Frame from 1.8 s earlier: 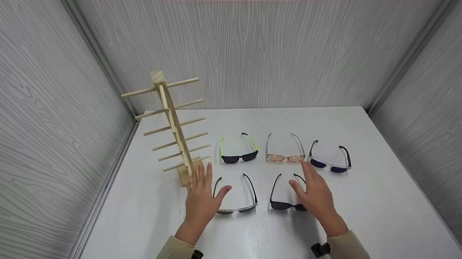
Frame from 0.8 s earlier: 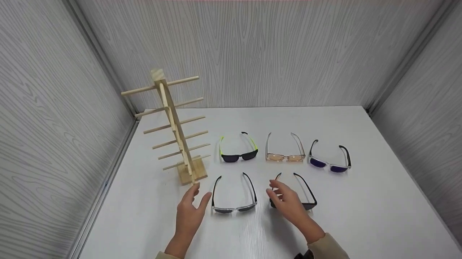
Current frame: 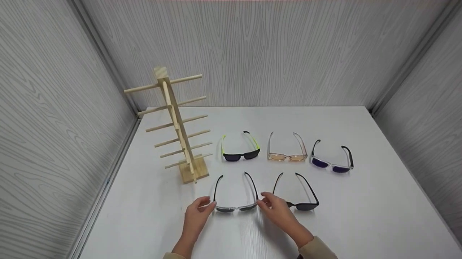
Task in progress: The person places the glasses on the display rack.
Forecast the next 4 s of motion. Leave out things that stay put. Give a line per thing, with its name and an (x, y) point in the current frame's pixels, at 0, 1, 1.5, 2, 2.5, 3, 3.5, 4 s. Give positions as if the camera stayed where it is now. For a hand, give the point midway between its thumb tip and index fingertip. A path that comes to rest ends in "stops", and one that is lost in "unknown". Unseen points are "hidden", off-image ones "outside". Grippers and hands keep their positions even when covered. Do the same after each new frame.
silver-framed sunglasses with gray lenses: (237, 208) (233, 209) (231, 207) (231, 204) (228, 201) (221, 198) (210, 194) (202, 189)
left hand: (210, 196) (211, 199) (209, 198) (206, 196) (203, 195) (197, 194) (186, 189) (178, 184)
right hand: (255, 194) (249, 199) (248, 197) (247, 190) (243, 187) (236, 182) (225, 178) (217, 172)

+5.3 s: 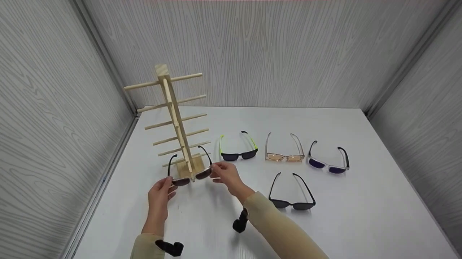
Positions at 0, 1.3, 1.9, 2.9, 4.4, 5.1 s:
left hand: (168, 173) (169, 173) (168, 175) (185, 186) (205, 177) (210, 177)
right hand: (209, 163) (209, 166) (211, 167) (222, 173) (257, 168) (275, 169)

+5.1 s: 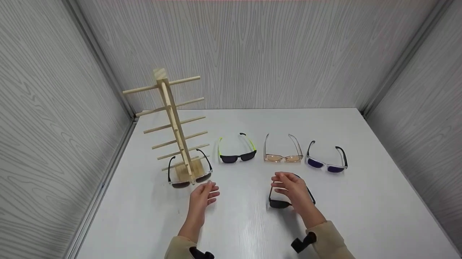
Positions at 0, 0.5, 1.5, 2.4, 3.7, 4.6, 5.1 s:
black sunglasses: (291, 204) (291, 204) (291, 204) (291, 204) (289, 204) (288, 196) (286, 192)
left hand: (210, 179) (215, 178) (225, 179) (253, 185) (268, 191) (266, 184) (262, 180)
right hand: (274, 170) (293, 171) (319, 179) (317, 191) (306, 195) (305, 187) (304, 183)

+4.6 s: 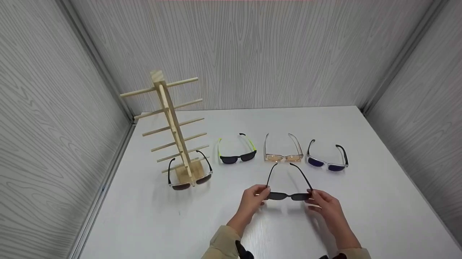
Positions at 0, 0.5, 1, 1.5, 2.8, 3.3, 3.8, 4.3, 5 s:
black sunglasses: (289, 196) (287, 192) (282, 189) (275, 189) (255, 185) (240, 185) (226, 185) (217, 186) (203, 185)
left hand: (266, 184) (263, 181) (260, 178) (252, 178) (231, 178) (215, 179) (201, 181) (191, 183) (176, 182)
right hand: (306, 187) (304, 182) (300, 180) (293, 179) (272, 172) (258, 171) (245, 170) (235, 169) (221, 167)

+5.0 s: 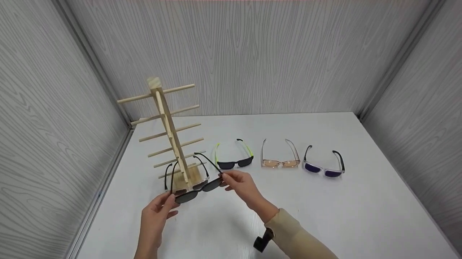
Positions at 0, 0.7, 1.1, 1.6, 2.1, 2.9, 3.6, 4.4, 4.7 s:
black sunglasses: (199, 191) (189, 183) (184, 179) stops
left hand: (173, 188) (161, 180) (158, 176) (158, 174) (159, 175) (156, 179) (161, 186) (186, 188) (196, 190)
right hand: (218, 173) (207, 165) (203, 162) (202, 161) (203, 163) (208, 167) (219, 176) (234, 179) (239, 179)

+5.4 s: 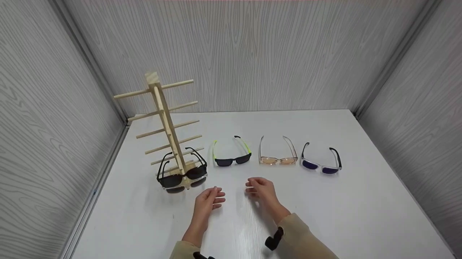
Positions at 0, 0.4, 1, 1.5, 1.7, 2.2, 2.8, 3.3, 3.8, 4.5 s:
left hand: (216, 185) (217, 182) (221, 175) (222, 167) (222, 164) (217, 161) (217, 157) stops
right hand: (247, 176) (248, 174) (248, 167) (249, 160) (249, 158) (248, 156) (249, 153) (247, 151) (245, 151) (246, 154)

